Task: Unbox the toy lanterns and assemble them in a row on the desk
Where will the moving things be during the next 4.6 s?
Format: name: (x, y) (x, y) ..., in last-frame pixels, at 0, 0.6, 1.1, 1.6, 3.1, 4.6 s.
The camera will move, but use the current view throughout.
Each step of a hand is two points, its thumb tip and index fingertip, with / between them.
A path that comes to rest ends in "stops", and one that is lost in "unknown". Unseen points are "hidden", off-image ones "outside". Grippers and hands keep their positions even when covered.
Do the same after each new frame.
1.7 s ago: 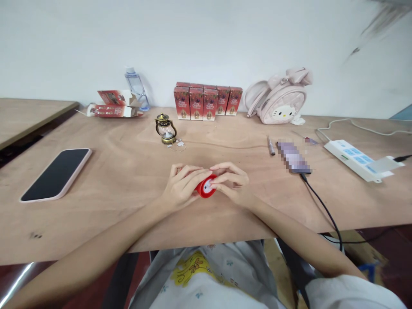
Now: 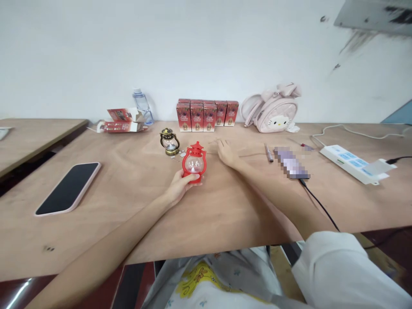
red toy lantern: (194, 165) (194, 164) (202, 169) (205, 171) stops
thin wire lantern handle: hidden (214, 147) (224, 156) (222, 163) (223, 173) (222, 172)
left hand: (200, 175)/(198, 170) (199, 172)/(190, 166) (200, 171)/(196, 171) (202, 174)/(199, 173) (197, 170)/(193, 172) (197, 172)/(193, 172)
right hand: (219, 148)/(214, 142) (214, 141)/(213, 144) (226, 155)/(226, 158) (224, 158)/(222, 161) (223, 165)/(216, 166) (221, 164)/(218, 167)

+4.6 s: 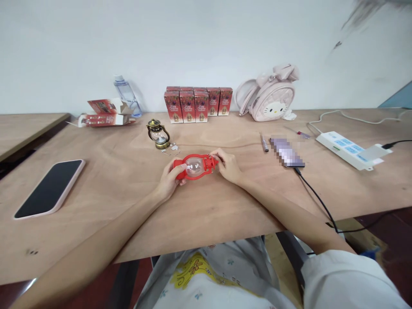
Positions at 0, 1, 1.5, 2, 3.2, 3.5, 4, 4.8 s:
red toy lantern: (194, 167) (192, 161) (194, 164) (192, 161) (191, 158) (200, 161) (226, 144) (226, 142)
red cardboard lantern box: (106, 119) (106, 119) (106, 119) (106, 119) (106, 119) (106, 119) (106, 119) (81, 105)
thin wire lantern handle: (215, 164) (215, 154) (212, 157) (201, 156) (198, 152) (202, 154) hidden hidden
left hand: (187, 165)/(184, 166) (186, 162)/(181, 161) (187, 166)/(184, 163) (192, 166)/(183, 159) (188, 163)/(183, 162) (198, 172)/(194, 166) (135, 142)/(133, 139) (86, 98)/(51, 70)
right hand: (213, 156)/(210, 160) (215, 148)/(217, 144) (208, 157)/(209, 154) (202, 172)/(199, 168) (209, 163)/(217, 141) (202, 166)/(204, 150) (222, 147)/(229, 138) (222, 157)/(230, 141)

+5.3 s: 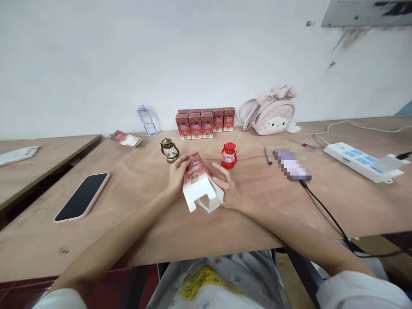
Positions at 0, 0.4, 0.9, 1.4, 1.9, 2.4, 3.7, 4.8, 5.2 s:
red cardboard lantern box: (200, 182) (204, 176) (205, 167) (205, 166) (204, 165) (199, 165) (199, 166) stops
right hand: (207, 199)/(208, 182) (209, 192)/(215, 173) (212, 183)/(207, 167) (212, 182)/(208, 167) (217, 179)/(208, 168) (215, 185)/(208, 187) (210, 178)/(212, 178) (210, 180)/(216, 182) (210, 179)/(215, 182)

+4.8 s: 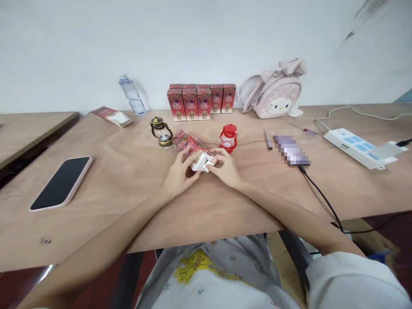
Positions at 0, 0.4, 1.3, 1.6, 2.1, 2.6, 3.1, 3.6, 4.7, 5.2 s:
red toy lantern: (228, 137) (228, 137) (228, 137) (228, 137) (228, 137) (228, 137) (228, 137) (228, 137) (228, 138) (253, 124)
red cardboard lantern box: (195, 153) (195, 153) (196, 152) (197, 151) (202, 151) (195, 149) (202, 159) (198, 157) (206, 162) (210, 164)
left hand: (200, 171)/(201, 153) (198, 166)/(199, 151) (200, 166)/(202, 152) (198, 165)/(201, 151) (198, 171)/(203, 154) (203, 174)/(187, 143) (202, 174)/(191, 146) (202, 180)/(184, 143) unknown
right hand: (206, 166)/(212, 168) (206, 165)/(212, 167) (207, 163)/(214, 166) (204, 164)/(216, 159) (205, 171)/(204, 151) (203, 183)/(197, 192) (204, 182)/(203, 173) (203, 179)/(207, 156) (224, 145)/(235, 128) (252, 128)/(257, 111)

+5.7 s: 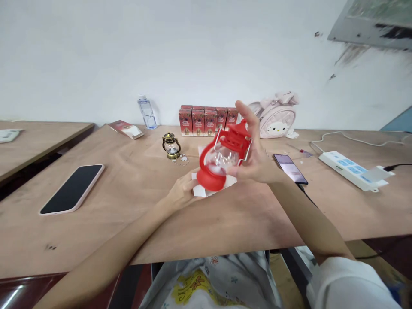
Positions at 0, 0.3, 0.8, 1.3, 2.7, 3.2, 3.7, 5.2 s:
red toy lantern: (223, 156) (218, 158) (204, 161) (206, 167) hidden hidden hidden hidden
red cardboard lantern box: (209, 176) (204, 175) (202, 176) (205, 174) (203, 182) (219, 159) (224, 124) (223, 123)
bronze toy lantern: (171, 147) (171, 147) (171, 147) (171, 147) (171, 147) (171, 147) (171, 147) (219, 135)
right hand: (225, 177)/(228, 112) (214, 175)/(218, 136) (204, 167)/(201, 160) (207, 153)/(202, 157) (208, 174)/(194, 169) (221, 161)/(217, 142) (225, 123)/(224, 113) (224, 131)/(221, 138)

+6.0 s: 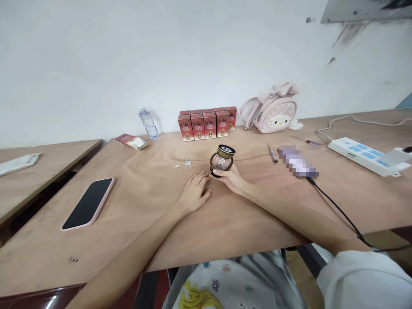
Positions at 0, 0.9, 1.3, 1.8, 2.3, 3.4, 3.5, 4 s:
bronze toy lantern: (222, 160) (220, 167) (219, 168) (218, 169) (216, 175) (214, 178) stops
left hand: (210, 189)/(212, 180) (188, 167)/(186, 163) (187, 164)/(186, 165) (186, 166)/(186, 163) (188, 168)/(188, 169) (208, 178)/(211, 178) stops
right hand: (213, 173)/(217, 162) (211, 182)/(216, 167) (212, 183)/(216, 167) (211, 184)/(215, 167) (210, 185)/(212, 171) (211, 186)/(208, 173) stops

